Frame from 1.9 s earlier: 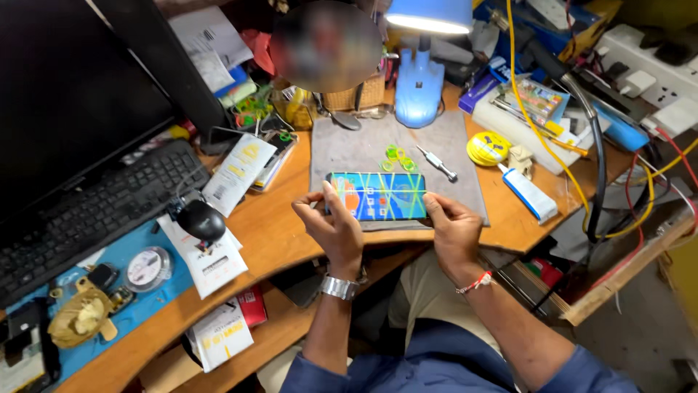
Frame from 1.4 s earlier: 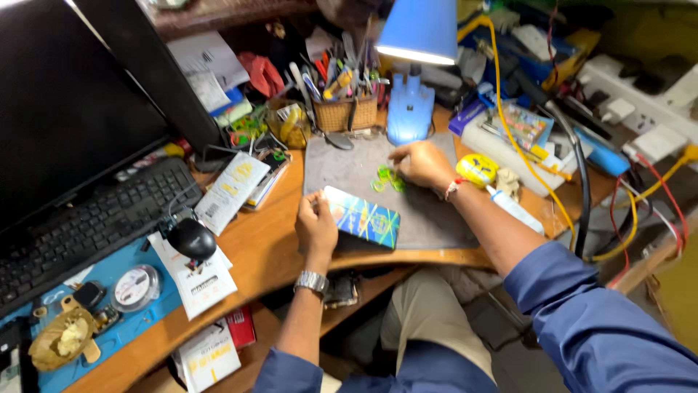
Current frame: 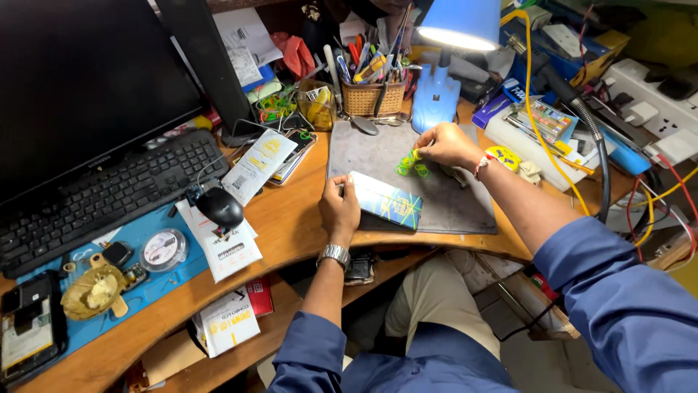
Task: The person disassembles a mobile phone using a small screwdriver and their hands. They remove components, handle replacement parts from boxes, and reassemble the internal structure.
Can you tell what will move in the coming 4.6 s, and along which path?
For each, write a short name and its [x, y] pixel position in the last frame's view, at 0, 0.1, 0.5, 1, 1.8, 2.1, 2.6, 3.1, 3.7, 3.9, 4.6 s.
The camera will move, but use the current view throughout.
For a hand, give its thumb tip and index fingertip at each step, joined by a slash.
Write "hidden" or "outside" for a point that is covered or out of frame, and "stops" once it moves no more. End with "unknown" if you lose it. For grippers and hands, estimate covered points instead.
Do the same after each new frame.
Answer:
smartphone wrapped in green rubber bands: [384, 201] [384, 201] [383, 196] [373, 189] [427, 322] [421, 343] [390, 337] [398, 336] [407, 313] [411, 241] [396, 198]
green rubber band: [414, 155] [413, 155] [434, 159] [431, 183] [423, 249] [412, 277] [453, 347] hidden hidden hidden hidden
left hand: [351, 175]/[347, 180] [354, 176]/[349, 181] [353, 175]/[346, 180] [353, 160]/[350, 163] [417, 263]/[415, 242] [404, 274]/[407, 270] [337, 277]/[336, 302] [350, 274]/[345, 301] [371, 250]/[360, 273] [365, 194]/[364, 211] [351, 184]/[358, 189]
right hand: [420, 153]/[417, 150] [421, 156]/[424, 153] [437, 162]/[438, 156] [466, 363]/[469, 352] [455, 302]/[437, 266] [453, 356]/[426, 307] [470, 360]/[464, 355] [468, 359]/[456, 354] [460, 315]/[455, 308] [463, 246]/[456, 237] [438, 196]/[435, 186]

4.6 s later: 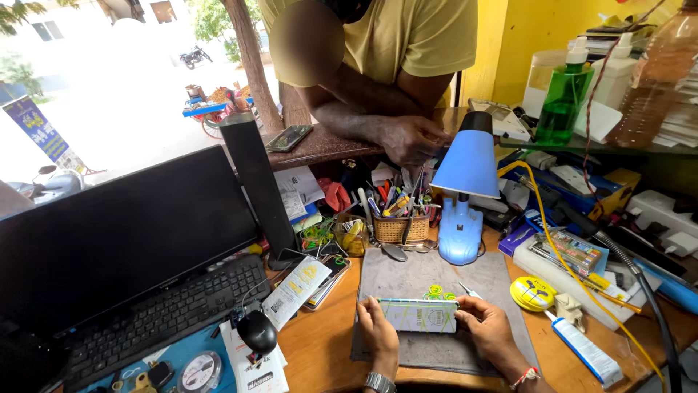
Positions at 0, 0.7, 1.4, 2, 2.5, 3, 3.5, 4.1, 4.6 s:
smartphone wrapped in green rubber bands: [416, 316] [421, 319] [414, 315] [413, 312] [407, 307] [407, 311] [404, 309] [402, 295] [410, 306]
left hand: [371, 301]/[378, 306] [373, 306]/[378, 308] [371, 304]/[374, 303] [370, 305]/[374, 301] [362, 308]/[362, 297] [408, 314]/[404, 305] [403, 311]/[400, 301] [404, 301]/[395, 294] [410, 290]/[405, 278]
right hand: [458, 314]/[454, 304] [462, 315]/[460, 304] [454, 311]/[448, 302] [455, 308]/[448, 299] [443, 305]/[444, 289] [411, 276]/[408, 254] [430, 300]/[413, 300] [423, 300]/[411, 290] [432, 298]/[428, 289]

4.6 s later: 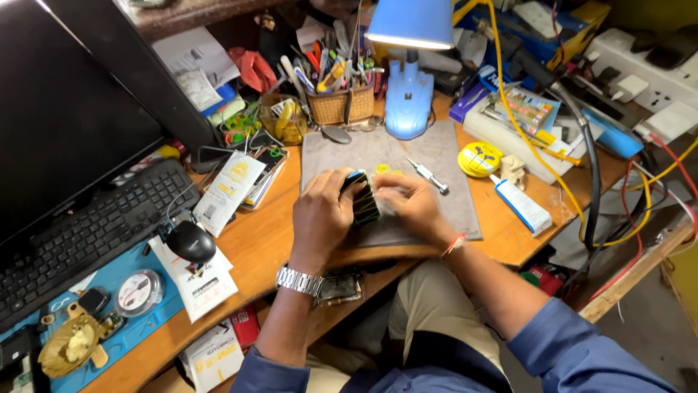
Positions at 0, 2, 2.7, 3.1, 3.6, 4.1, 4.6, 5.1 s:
smartphone wrapped in green rubber bands: [359, 200] [357, 160] [357, 170] stops
green rubber band: hidden hidden [399, 142] [385, 152] [378, 154] [381, 153] [379, 156] [378, 162]
left hand: [358, 182]/[351, 169] [383, 172]/[381, 157] [377, 169]/[376, 166] [377, 168]/[366, 165] [368, 170]/[362, 163] [374, 165]/[367, 161] [375, 168]/[372, 164] [374, 174]/[372, 167]

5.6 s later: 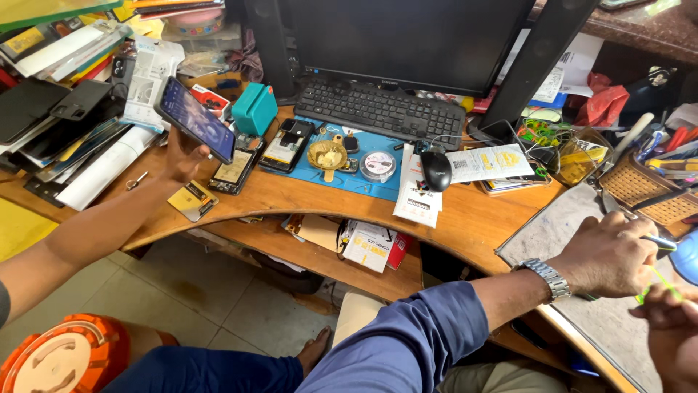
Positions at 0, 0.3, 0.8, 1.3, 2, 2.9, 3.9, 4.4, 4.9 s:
smartphone wrapped in green rubber bands: [633, 260] [631, 272] [644, 298] [636, 300] [641, 257] [635, 260] [603, 260] [608, 262] [634, 273]
green rubber band: [660, 282] [644, 286] outside [662, 278] [652, 251] hidden hidden hidden hidden
green rubber band: hidden hidden hidden hidden hidden hidden [646, 302] [648, 284] [650, 264]
left hand: [651, 279]/[642, 271] [651, 293]/[680, 261] [685, 278]/[680, 266] [649, 288]/[665, 261] [649, 220]/[628, 222] [631, 212]/[607, 220] [637, 264]/[652, 221] [638, 254]/[643, 247] [661, 248]/[648, 247]
right hand: [676, 299]/[664, 294] [663, 299]/[649, 281] [693, 299]/outside [648, 297]/[668, 272] [666, 288]/[680, 297] outside [656, 298]/[655, 295] [658, 253]/[664, 248] [670, 269]/[647, 274]

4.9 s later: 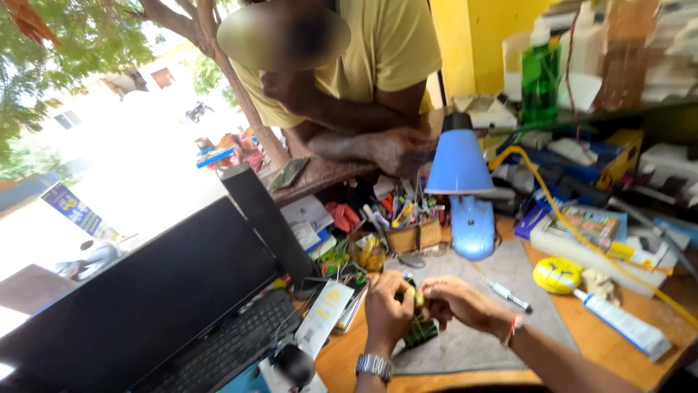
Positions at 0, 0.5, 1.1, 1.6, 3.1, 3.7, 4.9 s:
smartphone wrapped in green rubber bands: [417, 314] [424, 315] [423, 318] [420, 316] [448, 382] [413, 376] outside
black computer mouse: [293, 365] [293, 365] [293, 365] [293, 365] [293, 365] [293, 365] [282, 327]
green rubber band: [419, 297] [433, 279] [425, 292] [426, 296] hidden hidden hidden
left hand: [410, 289]/[406, 293] [405, 277]/[401, 285] [411, 282]/[406, 284] [424, 282]/[418, 281] [425, 329]/[422, 339] [463, 390]/[394, 369] outside
right hand: [427, 290]/[424, 304] [433, 282]/[424, 275] [427, 300]/[421, 281] [428, 301]/[431, 297] [469, 388]/[441, 365] [471, 352]/[407, 359] [302, 331]/[282, 300]

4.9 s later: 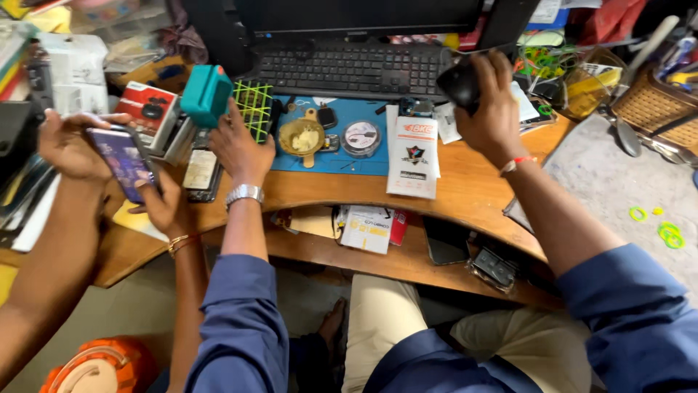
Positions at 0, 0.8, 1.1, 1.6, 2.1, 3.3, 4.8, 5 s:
smartphone wrapped in green rubber bands: [251, 111] [266, 116] [250, 119] stops
black computer mouse: [462, 84] [506, 102] stops
white packet with red logo and phone frame: [413, 154] [413, 154] [413, 154] [425, 155] [428, 150] [589, 232] [622, 237] [618, 254]
white packet with yellow print and QR code: [392, 147] [392, 147] [392, 147] [399, 148] [400, 147] [422, 140] [415, 148] [415, 148]
left hand: [269, 140]/[227, 100] [279, 136]/[239, 109] [404, 174]/[383, 171] [403, 166]/[398, 173] [406, 178]/[406, 167] [449, 154]/[412, 118] [546, 163]/[522, 141] [590, 176]/[596, 168]
right hand: [461, 109]/[475, 57] [508, 121]/[518, 68] [442, 151]/[456, 131] [429, 166]/[448, 158] [435, 159]/[446, 147] [588, 230]/[587, 222] [606, 251]/[596, 244] [610, 261]/[595, 251]

